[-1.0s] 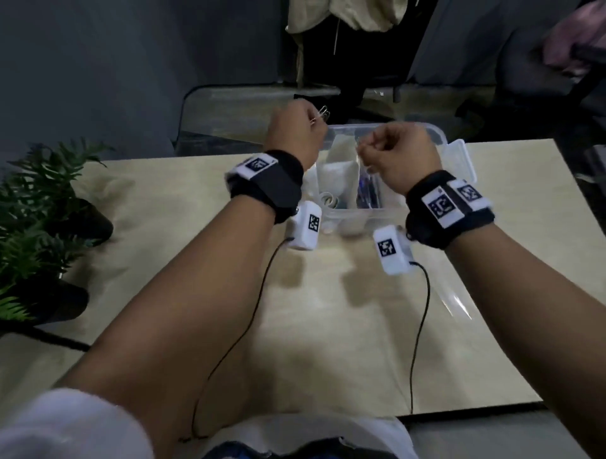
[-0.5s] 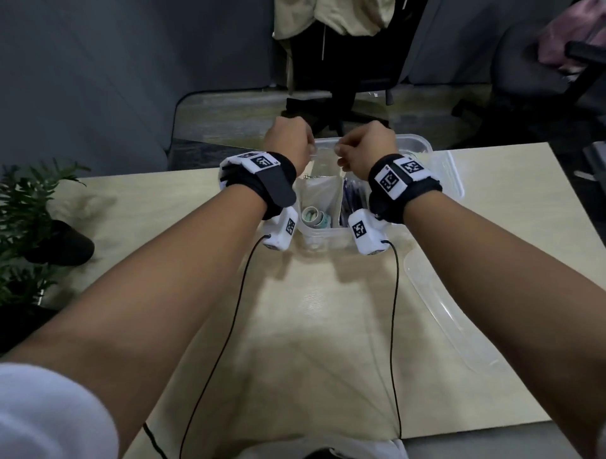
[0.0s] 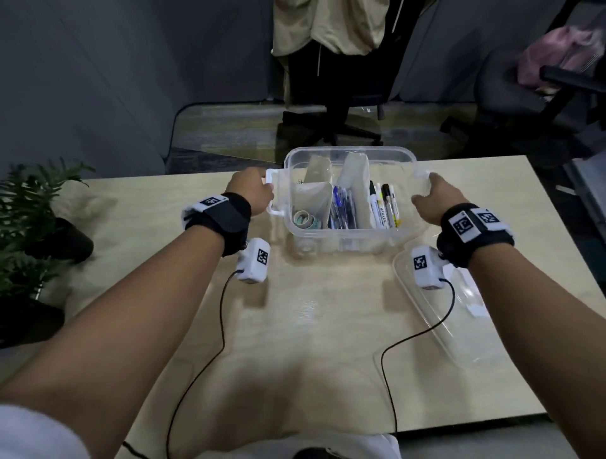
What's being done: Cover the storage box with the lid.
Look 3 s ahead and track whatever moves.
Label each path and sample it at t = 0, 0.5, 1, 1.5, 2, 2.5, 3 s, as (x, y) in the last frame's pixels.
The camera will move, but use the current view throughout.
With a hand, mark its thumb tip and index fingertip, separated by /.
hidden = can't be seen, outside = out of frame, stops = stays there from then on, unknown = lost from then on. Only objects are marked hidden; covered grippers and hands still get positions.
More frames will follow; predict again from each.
clear plastic storage box: (350, 199) (280, 261) (275, 289) stops
clear lid with white handle: (454, 303) (454, 303) (454, 303) (439, 332) (445, 327) (359, 207) (263, 277)
left hand: (269, 184)/(273, 186) (199, 275)/(210, 273) (260, 236)/(265, 214) (388, 317)/(382, 284) (408, 301)/(388, 261) (220, 160)/(241, 175) (186, 277)/(173, 262)
right hand: (413, 197)/(424, 181) (350, 249)/(359, 229) (399, 270)/(408, 261) (420, 366)/(429, 329) (489, 348)/(528, 347) (485, 230)/(464, 231) (341, 279)/(353, 246)

